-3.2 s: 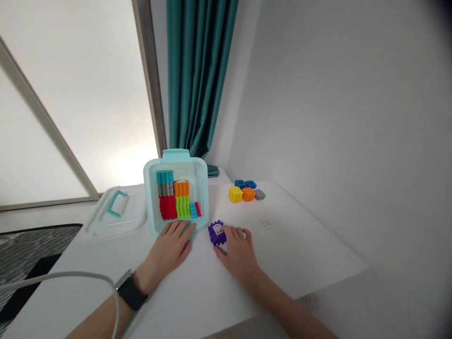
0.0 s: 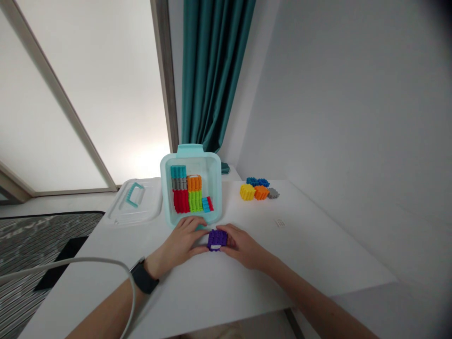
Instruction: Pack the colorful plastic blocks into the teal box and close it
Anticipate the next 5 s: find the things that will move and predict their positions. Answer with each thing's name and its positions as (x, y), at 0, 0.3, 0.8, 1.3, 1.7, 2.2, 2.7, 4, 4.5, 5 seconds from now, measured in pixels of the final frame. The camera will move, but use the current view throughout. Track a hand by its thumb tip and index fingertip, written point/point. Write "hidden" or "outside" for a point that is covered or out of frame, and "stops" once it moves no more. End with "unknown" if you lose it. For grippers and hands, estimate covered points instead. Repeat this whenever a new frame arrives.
purple plastic block stack: (217, 240) (216, 240) (217, 239) (198, 189) (193, 169) stops
left hand: (208, 250)/(212, 235) (209, 250)/(211, 237) (197, 239)/(204, 226) (195, 236)/(203, 224) (194, 234)/(202, 225) (195, 236)/(203, 225) (196, 237)/(202, 225) stops
right hand: (221, 250)/(215, 231) (219, 249)/(213, 234) (221, 246)/(214, 234) (205, 198)/(198, 185) (197, 176)/(192, 165) (196, 178)/(193, 166) (190, 179)/(199, 163) (190, 180)/(194, 162) (189, 181)/(193, 165) (188, 184)/(196, 165)

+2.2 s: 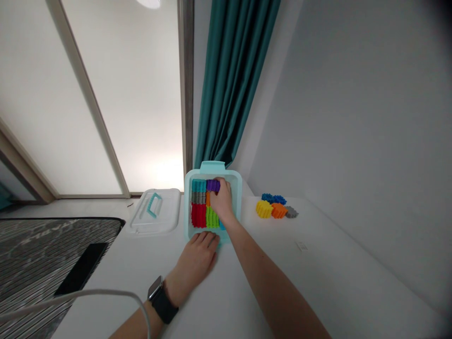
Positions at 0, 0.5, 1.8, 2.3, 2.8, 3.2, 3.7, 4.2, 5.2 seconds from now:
right hand: (215, 192)/(213, 181) (210, 194)/(218, 178) (210, 194)/(214, 177) (208, 196)/(213, 180) (207, 198)/(216, 180) (212, 197)/(221, 183) (216, 191)/(217, 182) (217, 192)/(217, 182) (248, 220)/(226, 209)

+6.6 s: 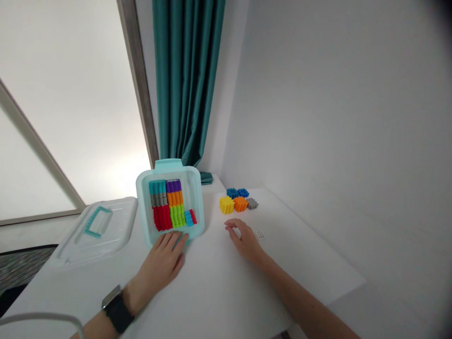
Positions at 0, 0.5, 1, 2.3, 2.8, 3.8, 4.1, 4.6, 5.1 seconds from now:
dark blue plastic block: (243, 193) (243, 193) (243, 196) (246, 195) (203, 238) (188, 247) (180, 237) (188, 211) (191, 208)
left hand: (180, 253)/(188, 238) (179, 246)/(186, 236) (181, 245)/(187, 235) (180, 244)/(187, 235) (184, 249)/(186, 234) (181, 252)/(184, 246) (176, 243)/(177, 240) (187, 214)/(182, 212) (193, 211)/(186, 211)
right hand: (231, 230)/(226, 226) (249, 213)/(246, 211) (250, 202)/(246, 192) (248, 205)/(246, 198) (208, 251)/(200, 234) (205, 215)/(204, 209) (198, 219)/(201, 223) (195, 224)/(197, 227) (194, 225)/(196, 228)

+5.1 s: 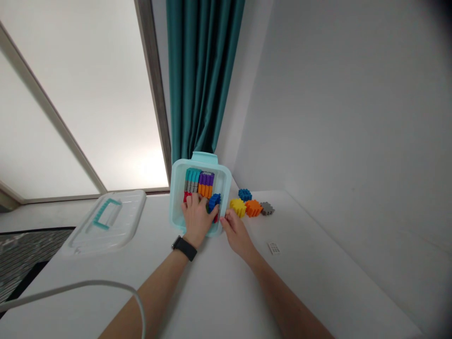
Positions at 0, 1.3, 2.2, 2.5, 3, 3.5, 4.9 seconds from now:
left hand: (216, 205)/(207, 205) (211, 226)/(220, 214) (211, 228)/(219, 213) (211, 227)/(220, 213) (212, 210)/(214, 206) stops

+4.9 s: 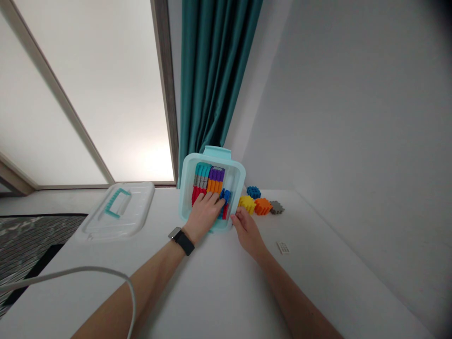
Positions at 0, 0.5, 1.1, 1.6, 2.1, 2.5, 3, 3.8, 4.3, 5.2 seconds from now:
gray plastic block: (277, 207) (277, 207) (277, 207) (277, 207) (277, 207) (277, 207) (276, 207) (274, 226) (231, 241) (236, 227)
left hand: (221, 207)/(223, 203) (221, 206)/(220, 207) (220, 207)/(220, 206) (222, 235)/(224, 233) (221, 234)/(225, 233) (221, 234)/(226, 231) (221, 233)/(227, 231) (224, 238)/(228, 229) (226, 244)/(229, 233) (213, 245)/(219, 237)
right hand: (232, 216)/(233, 220) (231, 216)/(233, 221) (231, 217)/(232, 221) (237, 216)/(234, 217) (261, 211)/(256, 211) (289, 215)/(284, 212) (274, 214)/(278, 208) (277, 239)/(275, 228) (240, 249)/(236, 240) (240, 232)/(238, 226)

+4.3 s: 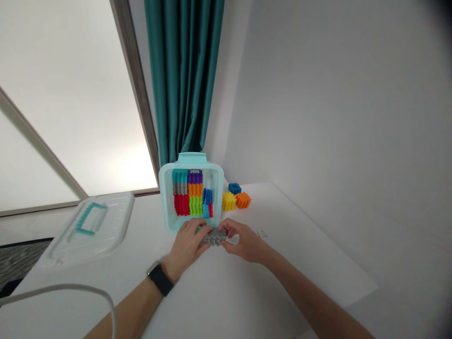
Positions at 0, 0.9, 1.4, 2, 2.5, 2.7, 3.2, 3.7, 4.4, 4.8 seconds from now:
gray plastic block: (215, 237) (218, 223) (205, 208) (204, 232) (211, 205) (211, 200) (208, 191) (195, 191) (186, 190) (179, 191)
teal plastic box: (191, 195) (190, 195) (191, 199) (191, 199) (190, 199) (188, 198) (186, 197) (170, 213) (171, 219) (163, 222)
left hand: (211, 241)/(213, 231) (199, 245)/(204, 236) (201, 248)/(205, 237) (197, 242)/(196, 226) (192, 243)/(195, 242) (189, 240)/(194, 237) (184, 238)/(187, 239) (180, 257)/(185, 254) (145, 228)/(155, 226) (162, 259)/(164, 242)
right hand: (224, 244)/(219, 235) (223, 228)/(220, 222) (215, 216)/(209, 209) (211, 235)/(206, 225) (214, 208)/(213, 200) (213, 203)/(213, 197) (211, 193)/(210, 189) (197, 193)/(196, 188) (187, 191)/(184, 186) (181, 191)/(176, 187)

